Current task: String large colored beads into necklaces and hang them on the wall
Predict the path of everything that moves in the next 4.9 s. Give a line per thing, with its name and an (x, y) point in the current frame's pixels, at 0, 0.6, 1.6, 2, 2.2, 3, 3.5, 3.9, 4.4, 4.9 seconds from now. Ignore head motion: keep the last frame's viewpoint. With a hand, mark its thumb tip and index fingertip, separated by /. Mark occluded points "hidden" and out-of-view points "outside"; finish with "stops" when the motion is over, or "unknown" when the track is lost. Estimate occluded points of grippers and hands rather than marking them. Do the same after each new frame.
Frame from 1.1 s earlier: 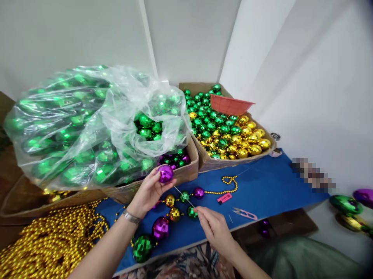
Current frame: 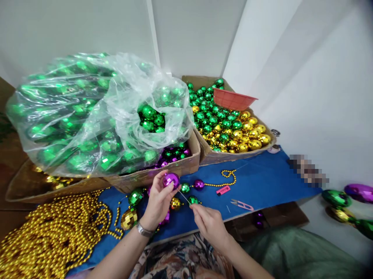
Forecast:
large purple faceted bead: (171, 181) (169, 190) (181, 201) (179, 203) (176, 203) (176, 205) (175, 206) (174, 207) (169, 212) (174, 209)
long beading needle: (185, 198) (181, 202) (171, 191) (169, 192) (166, 193) (167, 194) (165, 197) (164, 197) (155, 203) (163, 202)
small gold spacer bead: hidden hidden hidden hidden hidden hidden hidden hidden (138, 196) (153, 196)
left hand: (173, 183)/(167, 172) (170, 191)/(166, 181) (145, 195)/(146, 192) (109, 197)/(110, 194) (111, 190)/(109, 191) (110, 191)/(106, 193) (110, 189)/(106, 192) (107, 200)/(109, 198) (137, 196)/(140, 191) (152, 198)/(153, 195)
right hand: (196, 211)/(189, 208) (191, 212)/(184, 210) (190, 212)/(185, 210) (188, 213)/(183, 210) (187, 213)/(181, 212) (188, 216)/(182, 213) (186, 217)/(180, 215) (186, 217)/(180, 215) (182, 220)/(176, 221) (186, 218)/(182, 219)

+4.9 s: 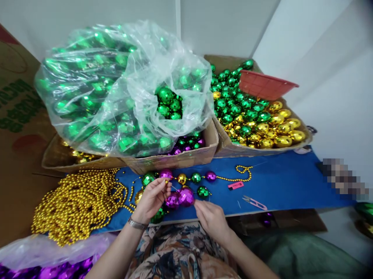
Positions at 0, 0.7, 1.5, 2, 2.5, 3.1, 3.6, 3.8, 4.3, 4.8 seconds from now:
large purple faceted bead: (186, 197) (222, 193) (223, 194) (222, 193) (222, 191) (222, 192) hidden hidden hidden hidden
long beading needle: (175, 188) hidden hidden hidden hidden hidden hidden hidden hidden (175, 180)
left hand: (167, 183)/(167, 180) (217, 189)/(218, 188) (223, 185)/(223, 184) (226, 183)/(226, 182) (222, 182)/(224, 181) (224, 185)/(226, 184) (227, 191)/(229, 182) (224, 193)/(227, 194) (210, 198)/(211, 203) unknown
right hand: (199, 207)/(193, 207) (227, 197)/(224, 200) (226, 197)/(223, 189) (226, 193)/(224, 191) (225, 192)/(222, 189) (225, 192)/(221, 189) (228, 187)/(222, 183) (224, 185)/(220, 182) (177, 184)/(174, 183) (181, 180)/(175, 175)

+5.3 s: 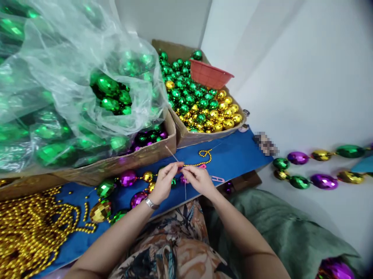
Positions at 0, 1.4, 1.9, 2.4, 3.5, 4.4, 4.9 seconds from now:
large purple faceted bead: (184, 180) (184, 180) (184, 180) (184, 180) (173, 177) (163, 188) (167, 188)
green, purple and gold bead necklace: (137, 194) (150, 184) (145, 186) (139, 197) (143, 211) hidden (139, 211)
left hand: (178, 166)/(183, 166) (184, 167)/(184, 171) (175, 164)/(176, 166) (178, 164)/(175, 170) (185, 166)/(181, 172) (191, 159)/(185, 166) (193, 184)/(190, 186)
right hand: (183, 172)/(180, 173) (217, 150)/(214, 147) (220, 143)/(217, 142) (178, 166)/(172, 163) (188, 123)/(182, 133) unknown

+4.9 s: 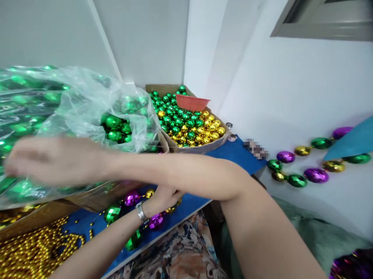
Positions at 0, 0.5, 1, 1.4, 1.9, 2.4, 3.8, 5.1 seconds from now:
large purple faceted bead: (164, 194) (168, 199) (162, 196) (161, 196) (160, 195) hidden (164, 184) (156, 151)
green, purple and gold bead necklace: (140, 214) (145, 210) (143, 208) (136, 212) (142, 208) (139, 211) (145, 206) (137, 198)
left hand: (185, 190)/(184, 193) (174, 179)/(172, 185) (166, 180)/(169, 177) (158, 182)/(172, 175) (164, 180)/(167, 175) (163, 184)/(171, 177) (153, 178)/(155, 183) (139, 110)/(138, 126)

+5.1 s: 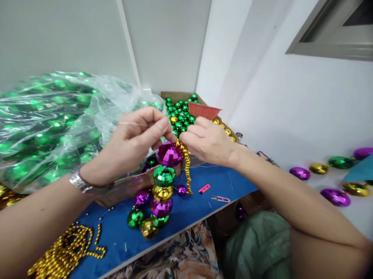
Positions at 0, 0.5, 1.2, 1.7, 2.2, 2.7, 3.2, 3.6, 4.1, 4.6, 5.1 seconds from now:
large purple faceted bead: (170, 154) (161, 155) (147, 156) (160, 167) (162, 171) (162, 179) (161, 185) (159, 188) (157, 191) (156, 194) (155, 196)
green, purple and gold bead necklace: (162, 196) (163, 204) (165, 216) (171, 214) (170, 209) (170, 209) (173, 211) (171, 207) (170, 209) (167, 211) (167, 209)

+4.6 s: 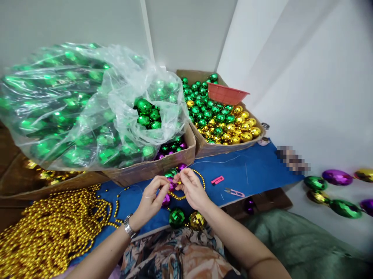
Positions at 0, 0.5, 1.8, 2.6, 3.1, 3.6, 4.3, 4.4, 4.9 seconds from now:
large purple faceted bead: (171, 184) (170, 185) (170, 183) (167, 180) (172, 174) (169, 180) (172, 177) stops
left hand: (168, 187)/(169, 191) (168, 183)/(167, 182) (164, 183)/(168, 188) (172, 187)/(173, 181) (148, 186)/(148, 194) (151, 180)/(148, 190) (173, 177)/(172, 182) (170, 174)/(169, 180) (169, 174)/(168, 177)
right hand: (181, 173)/(180, 176) (174, 175)/(175, 179) (173, 178)/(172, 180) (171, 179)/(175, 183) (192, 161)/(189, 165) (183, 166)/(187, 172) (170, 168)/(167, 170) (174, 162)/(169, 161) (174, 175)/(173, 178)

